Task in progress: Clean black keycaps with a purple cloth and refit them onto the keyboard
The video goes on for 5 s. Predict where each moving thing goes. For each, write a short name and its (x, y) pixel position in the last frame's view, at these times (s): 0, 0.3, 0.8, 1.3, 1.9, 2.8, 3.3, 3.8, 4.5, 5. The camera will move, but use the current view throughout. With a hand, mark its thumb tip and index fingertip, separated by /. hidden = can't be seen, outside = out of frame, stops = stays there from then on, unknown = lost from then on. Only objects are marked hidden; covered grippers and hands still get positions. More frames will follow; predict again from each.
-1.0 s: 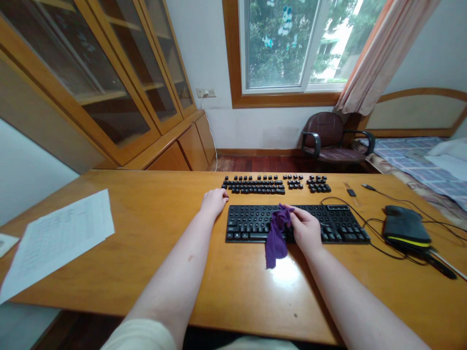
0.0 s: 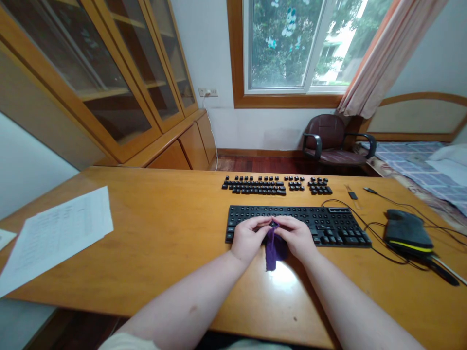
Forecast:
purple cloth: (274, 248) (276, 247) (276, 246) (268, 232) (270, 227) stops
left hand: (269, 227)/(272, 219) (272, 229)/(271, 221) (274, 232)/(272, 223) (261, 224)/(261, 218) (268, 226)/(271, 222) (269, 227)/(273, 221) (268, 227)/(271, 224) (270, 229)/(274, 228) (265, 227)/(268, 226) (268, 227)/(270, 231)

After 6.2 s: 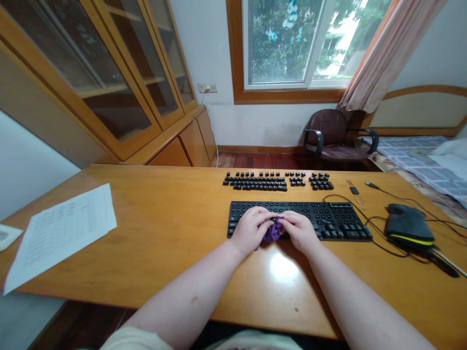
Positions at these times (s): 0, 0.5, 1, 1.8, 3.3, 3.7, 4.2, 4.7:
purple cloth: (274, 231) (284, 221) (285, 221) (284, 221) (284, 222) (283, 223) (283, 222) (278, 228)
black keycap: (276, 220) (247, 201) (243, 216) hidden hidden hidden hidden hidden
black keycap: (236, 188) (236, 188) (236, 188) (236, 188) (236, 188) (236, 188) (236, 187) (264, 200)
left hand: (272, 222)/(279, 215) (246, 205)/(250, 200) (243, 218)/(247, 215) (243, 219)/(244, 218) (232, 204)/(227, 196) (233, 188)/(235, 183) (236, 191)/(236, 189) (264, 204)/(262, 199)
right hand: (278, 220)/(275, 225) (309, 202)/(303, 197) (308, 202)/(302, 197) (307, 201)/(301, 198) (306, 202)/(299, 199) (305, 202)/(298, 200) (305, 202)/(298, 200) (288, 214)/(281, 209)

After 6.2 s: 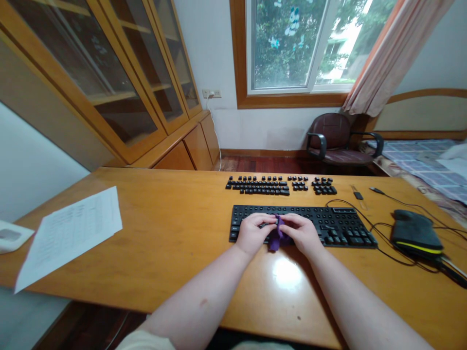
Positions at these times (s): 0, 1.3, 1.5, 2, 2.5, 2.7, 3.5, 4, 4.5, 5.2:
purple cloth: (277, 235) (278, 236) (278, 236) (278, 235) (280, 237) (280, 238) (279, 238) (274, 229) stops
left hand: (275, 225)/(276, 222) (273, 228)/(280, 217) (272, 227)/(279, 217) (274, 225)/(277, 220) (275, 223)/(276, 221) (274, 222)/(275, 221) (276, 223)/(276, 220) (267, 219)/(270, 216) (275, 224)/(277, 219) (275, 223)/(276, 221)
right hand: (279, 227)/(277, 219) (282, 223)/(280, 228) (280, 226)/(280, 227) (282, 223)/(276, 220) (281, 226)/(278, 216) (280, 228)/(277, 215) (280, 226)/(276, 216) (284, 222)/(281, 215) (281, 227)/(278, 221) (280, 228)/(277, 219)

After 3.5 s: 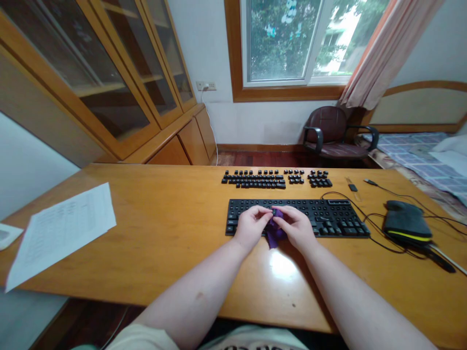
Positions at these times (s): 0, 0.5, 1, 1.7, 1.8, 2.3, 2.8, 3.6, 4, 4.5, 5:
purple cloth: (274, 230) (270, 222) (271, 216) (269, 218) (269, 219) (271, 218) (273, 217) (276, 223) (279, 213) (293, 210) (292, 210)
black keycap: (274, 212) (280, 209) (276, 213) (276, 213) (275, 213) (275, 215) (275, 213) (275, 215) (261, 204) (246, 211) (242, 213)
left hand: (272, 215)/(272, 213) (263, 212)/(265, 209) (270, 216)/(272, 212) (271, 216)/(271, 214) (271, 216)/(273, 214) (270, 216)/(273, 214) (269, 216)/(272, 213) (272, 218)/(277, 211) (261, 208)/(260, 202) (247, 216)/(249, 212) (245, 217)/(246, 215)
right hand: (275, 218)/(272, 209) (279, 215)/(276, 207) (276, 220)/(273, 214) (276, 220)/(273, 212) (276, 221)/(272, 212) (275, 221)/(272, 211) (276, 220)/(273, 211) (277, 219)/(274, 220) (299, 201)/(295, 198) (318, 194)/(315, 193) (315, 194)/(312, 193)

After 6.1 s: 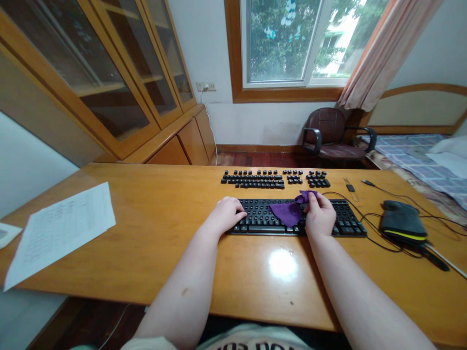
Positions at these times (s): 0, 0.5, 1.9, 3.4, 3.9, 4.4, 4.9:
purple cloth: (291, 211) (291, 211) (289, 211) (281, 209) (280, 209) (277, 211) (277, 230)
black keycap: (238, 186) (238, 186) (238, 186) (238, 185) (240, 186) (261, 204) (273, 212)
left hand: (246, 214)/(246, 215) (246, 216)/(247, 216) (239, 203)/(243, 202) (238, 187)/(238, 185) (240, 189)/(239, 186) (260, 209)/(260, 203) (273, 218)/(272, 211)
right hand: (311, 194)/(308, 193) (310, 194)/(308, 194) (305, 194)/(302, 194) (297, 196)/(293, 195) (293, 198)/(288, 196) (283, 207)/(283, 195) (277, 217)/(273, 209)

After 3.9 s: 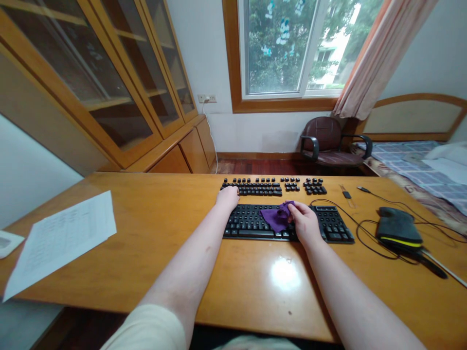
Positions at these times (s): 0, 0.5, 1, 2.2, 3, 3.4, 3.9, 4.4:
purple cloth: (278, 217) (275, 219) (274, 238) stops
black keycap: (239, 193) (258, 211) (270, 220) (272, 224) hidden hidden (273, 219) (275, 219)
left hand: (239, 197)/(238, 194) (258, 216)/(258, 211) (271, 226)/(270, 219) (272, 227)/(270, 222) (270, 226)/(274, 220) (270, 229)/(276, 223) (269, 223)/(270, 219) (272, 227)/(275, 218)
right hand: (290, 206)/(286, 204) (280, 215)/(280, 203) (274, 224)/(271, 217) (274, 228)/(273, 224) (274, 227)/(277, 221) (274, 226)/(277, 224) (276, 223)/(274, 218) (276, 224)/(276, 216)

